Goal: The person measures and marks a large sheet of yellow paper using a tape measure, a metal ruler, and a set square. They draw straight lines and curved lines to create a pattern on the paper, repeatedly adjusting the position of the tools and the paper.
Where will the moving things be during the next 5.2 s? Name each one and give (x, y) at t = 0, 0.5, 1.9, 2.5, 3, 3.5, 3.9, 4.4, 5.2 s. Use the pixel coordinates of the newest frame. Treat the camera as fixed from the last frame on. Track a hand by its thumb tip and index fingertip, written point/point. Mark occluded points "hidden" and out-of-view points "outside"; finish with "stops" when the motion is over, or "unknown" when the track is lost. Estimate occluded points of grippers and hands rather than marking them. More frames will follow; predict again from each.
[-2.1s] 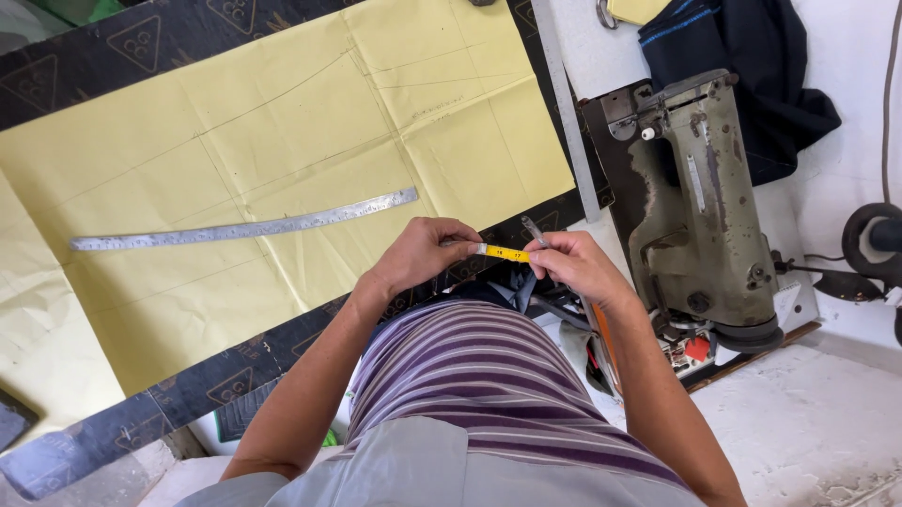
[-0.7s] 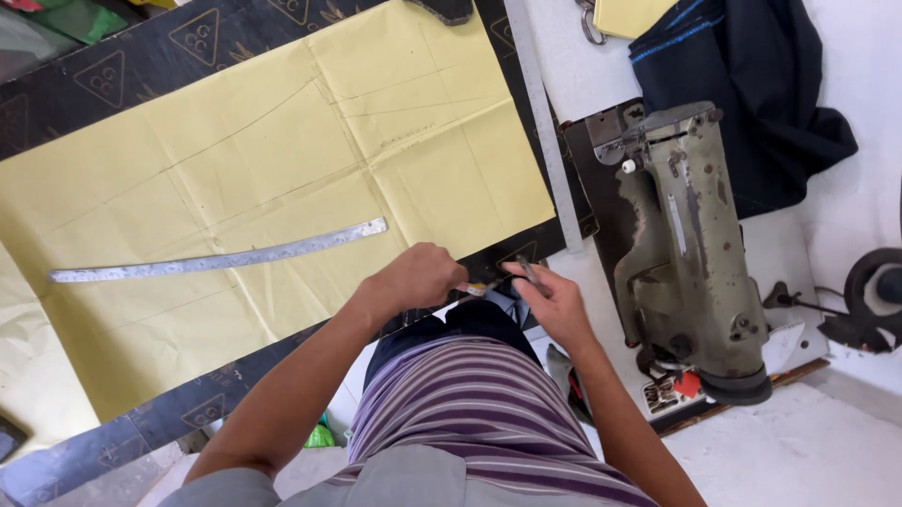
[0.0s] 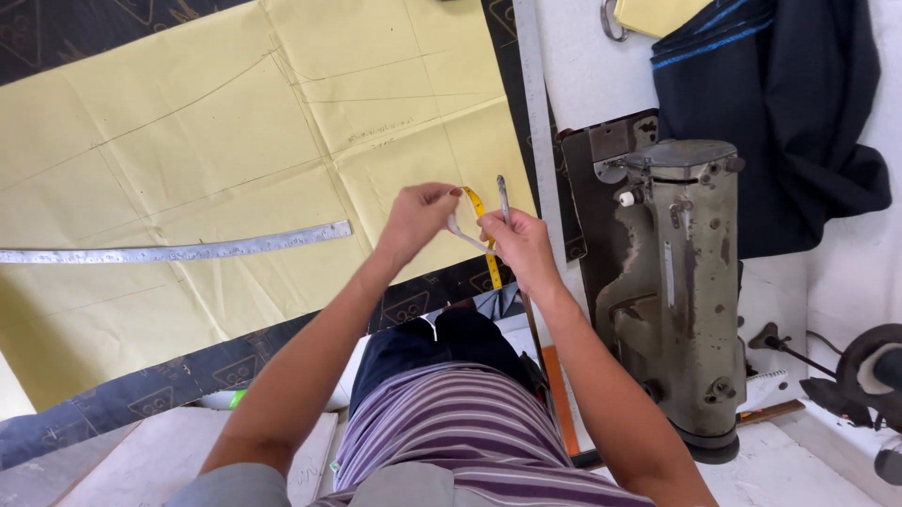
yellow tape measure: (478, 208) (444, 170) (453, 173) stops
silver pen: (503, 200) (482, 198) (527, 188) (499, 196) (513, 199) (503, 206) (482, 250) (506, 245) (495, 190)
left hand: (460, 202)/(465, 195) (411, 107)/(394, 70) (459, 170)/(431, 86) (461, 174)/(430, 87) (460, 174)/(430, 87) (460, 173)/(430, 86) (462, 174)/(431, 87) (462, 172)/(430, 86) (456, 159)/(430, 85)
right hand: (483, 217)/(480, 225) (464, 215)/(461, 232) (509, 166)/(490, 169) (469, 184)/(464, 180) (477, 192)/(471, 191) (472, 196)/(468, 198) (469, 226)/(473, 214) (487, 210)/(481, 193) (467, 173)/(462, 168)

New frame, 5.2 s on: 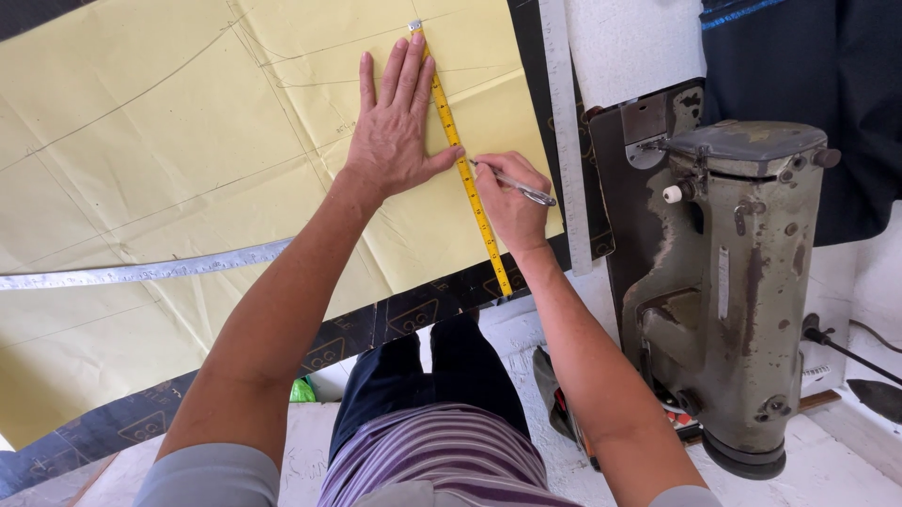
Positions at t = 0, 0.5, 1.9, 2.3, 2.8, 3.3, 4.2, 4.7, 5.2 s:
yellow tape measure: (462, 163) (468, 172) (423, 210) (424, 204) (422, 209) (477, 175) (478, 196) stops
silver pen: (514, 183) (474, 232) (481, 92) (508, 85) (544, 99) (501, 183) (520, 310) (580, 300) (532, 238)
left hand: (466, 146)/(431, 55) (456, 133)/(448, 79) (417, 63)/(407, 72) (418, 65)/(408, 71) (442, 64)/(450, 79) (469, 125)/(464, 91) (482, 160)/(469, 89) (491, 192)/(467, 89) (490, 192)/(465, 88)
right hand: (480, 164)/(474, 158) (480, 234)/(493, 213) (452, 66)/(447, 38) (480, 68)/(471, 58) (509, 79)/(484, 96) (476, 194)/(466, 199) (500, 323)/(490, 334) (570, 282)/(533, 273) (500, 223)/(498, 211)

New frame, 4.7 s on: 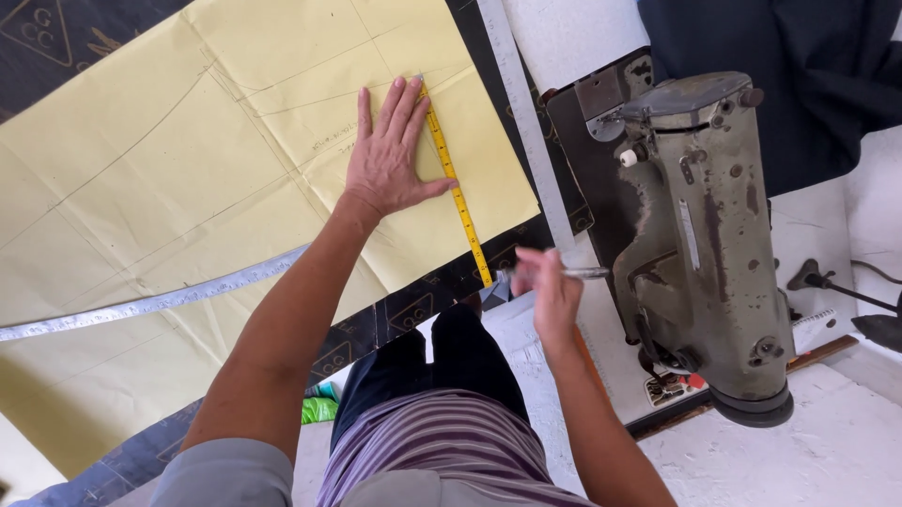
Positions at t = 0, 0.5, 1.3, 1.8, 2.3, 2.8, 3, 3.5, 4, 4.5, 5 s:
yellow tape measure: (455, 190) (455, 188) (455, 185) (456, 184) (477, 287) (513, 383) (569, 341) (598, 366) (612, 366) stops
silver pen: (564, 273) (509, 221) (520, 227) (518, 239) (520, 353) (641, 391) (656, 323) (677, 401) (546, 191) (552, 228) (572, 208)
L-shaped metal set square: (517, 92) (517, 92) (517, 92) (517, 92) (517, 92) (517, 92) (517, 92) (517, 92) (477, 52) (487, 77) (508, 30)
curved metal ruler: (158, 301) (158, 301) (158, 301) (158, 301) (158, 301) (158, 301) (158, 301) (158, 301) (149, 292) (139, 305) (171, 295)
left hand: (462, 183)/(427, 93) (461, 183)/(426, 92) (462, 183)/(425, 94) (463, 183)/(426, 94) (447, 250)/(448, 243) (459, 347)/(442, 336) (451, 354)/(450, 325) (218, 301)/(199, 288) (189, 302)/(163, 284) (286, 291)/(270, 271) (529, 186)/(518, 178)
right hand: (551, 257)/(518, 255) (477, 211)/(474, 201) (486, 219)/(481, 219) (489, 225)/(486, 226) (513, 340)/(495, 350) (648, 381)/(636, 370) (636, 314)/(639, 307) (666, 396)/(647, 391) (545, 212)/(570, 199) (556, 248)/(581, 226) (585, 226)/(603, 206)

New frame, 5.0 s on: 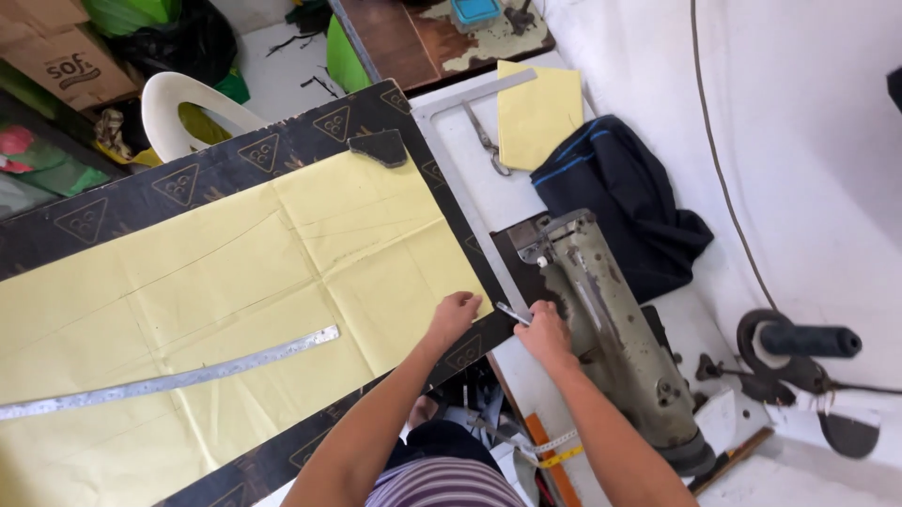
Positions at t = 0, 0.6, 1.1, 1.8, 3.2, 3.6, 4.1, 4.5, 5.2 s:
yellow tape measure: (558, 453) (558, 453) (558, 453) (558, 453) (558, 453) (558, 453) (558, 453) (558, 453) (577, 429)
silver pen: (513, 313) (500, 284) (492, 418) (512, 404) (434, 218) (434, 220) (465, 318) (473, 252) (536, 444)
L-shaped metal set square: (458, 190) (449, 171) (429, 210) (420, 260) (420, 251) (419, 254) (420, 259) (409, 270) (392, 265)
left hand: (480, 294)/(473, 293) (456, 202)/(487, 205) (440, 230)/(438, 227) (433, 289)/(415, 240) (435, 288)/(415, 237) (436, 289)/(415, 238) (436, 292)/(415, 242) (417, 273)/(403, 253) (397, 251)/(390, 232)
right hand: (524, 324)/(535, 312) (504, 306)/(514, 288) (483, 424)/(477, 428) (506, 411)/(498, 427) (422, 218)/(416, 212) (423, 218)/(416, 214) (448, 313)/(446, 317) (447, 253)/(444, 252) (546, 458)/(546, 446)

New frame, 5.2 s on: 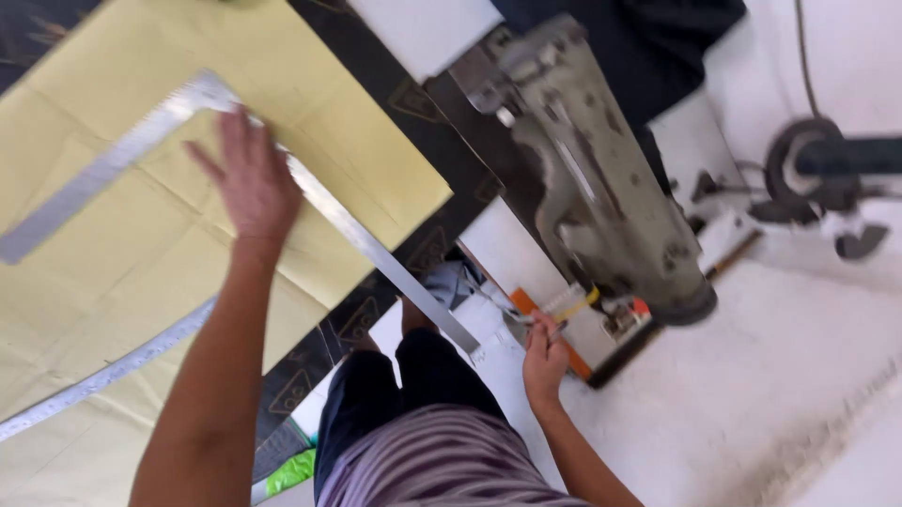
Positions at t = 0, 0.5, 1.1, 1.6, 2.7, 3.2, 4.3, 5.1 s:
yellow tape measure: (568, 307) (556, 312) (458, 484) outside (62, 324) (5, 299) (93, 289) (130, 298)
silver pen: (524, 320) (545, 338) (580, 370) (484, 404) (207, 274) (169, 248) (275, 322) (304, 314)
L-shaped metal set square: (293, 169) (332, 117) (360, 106) stops
left hand: (289, 149)/(266, 124) (365, 147)/(321, 100) (385, 458)/(389, 447) (337, 495)/(329, 485) (106, 252)/(62, 228) (134, 212)/(91, 175) (264, 313)/(231, 282) (282, 320)/(240, 279)
right hand: (537, 332)/(535, 319) (567, 293)/(560, 305) (580, 401)/(573, 385) (481, 431)/(471, 410) (200, 296)/(204, 317) (162, 273)/(164, 284) (263, 337)/(276, 360) (268, 314)/(261, 310)

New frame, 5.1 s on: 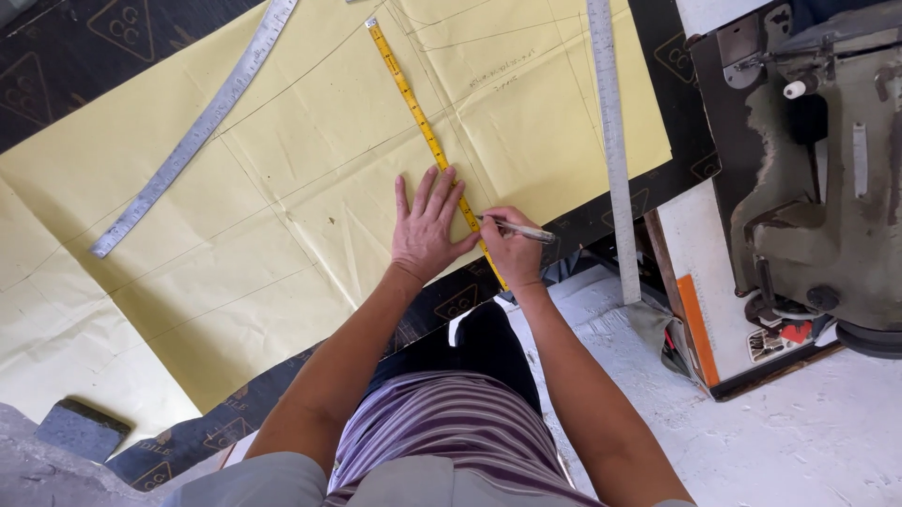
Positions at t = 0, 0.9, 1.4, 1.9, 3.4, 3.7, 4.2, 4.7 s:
yellow tape measure: (438, 155) (531, 195) (624, 166) (607, 117) (609, 142) (609, 132) stops
silver pen: (519, 228) (580, 196) (652, 172) (641, 111) (641, 256) (681, 239) (669, 87) (659, 94)
left hand: (482, 230)/(464, 180) (583, 297)/(591, 262) (626, 118)/(630, 85) (610, 84)/(591, 48) (628, 125)/(596, 43) (619, 128)/(592, 46) stops
right hand: (485, 218)/(481, 213) (547, 222)/(540, 222) (628, 185)/(615, 187) (618, 131)/(605, 135) (631, 249)/(629, 260) (702, 214)/(654, 225) (627, 88)/(626, 78) (626, 93)/(617, 92)

